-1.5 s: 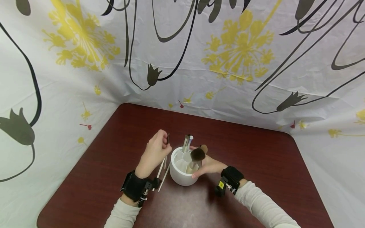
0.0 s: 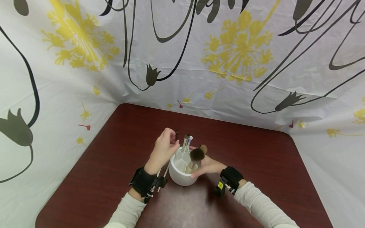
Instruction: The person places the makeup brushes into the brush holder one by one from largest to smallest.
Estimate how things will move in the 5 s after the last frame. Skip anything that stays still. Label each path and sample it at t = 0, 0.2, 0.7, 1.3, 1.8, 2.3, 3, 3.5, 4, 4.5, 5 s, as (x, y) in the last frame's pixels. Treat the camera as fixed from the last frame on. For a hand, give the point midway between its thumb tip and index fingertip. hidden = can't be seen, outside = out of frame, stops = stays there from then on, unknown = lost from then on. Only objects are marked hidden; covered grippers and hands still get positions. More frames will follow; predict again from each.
thin white makeup brush with small tip: (159, 172) (159, 172) (159, 172) (159, 172) (159, 172) (159, 172) (159, 172) (159, 172) (159, 172) (159, 169) (159, 162)
left hand: (178, 140) (178, 141) (178, 143) (178, 147) (177, 148) (176, 147) (166, 153) (164, 161) (164, 164) (164, 162) (164, 155)

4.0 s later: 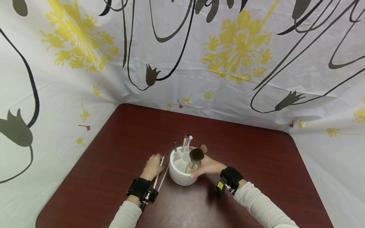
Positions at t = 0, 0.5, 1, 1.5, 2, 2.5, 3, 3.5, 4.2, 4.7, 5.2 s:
thin white makeup brush with small tip: (159, 171) (158, 169) (159, 162) (161, 156) (164, 151) (167, 146) (173, 143) (174, 143) (174, 146) (174, 148) (174, 149)
left hand: (164, 163) (164, 162) (164, 155) (165, 149) (167, 144) (170, 141) (173, 139) (174, 139) (174, 142) (174, 144) (174, 146)

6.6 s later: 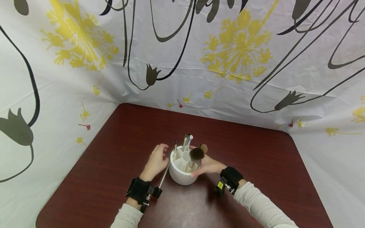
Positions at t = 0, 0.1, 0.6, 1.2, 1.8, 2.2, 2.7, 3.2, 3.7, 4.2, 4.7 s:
slim white makeup brush with brown tip: (164, 176) (164, 176) (164, 176) (162, 175) (162, 170) (163, 164) (164, 153) (163, 142) (168, 140) (172, 144) (174, 146)
left hand: (169, 153) (169, 155) (169, 166) (167, 169) (166, 168) (166, 160) (165, 151) (165, 143) (169, 140) (173, 145) (175, 148)

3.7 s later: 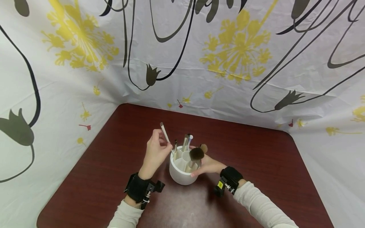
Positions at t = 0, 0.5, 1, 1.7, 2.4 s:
slim white makeup brush with brown tip: (168, 139) (172, 144) (174, 146) (176, 150) (176, 150)
left hand: (169, 140) (173, 145) (175, 148) (175, 149) (166, 121)
right hand: (192, 161) (192, 160) (192, 161) (193, 160) (211, 152)

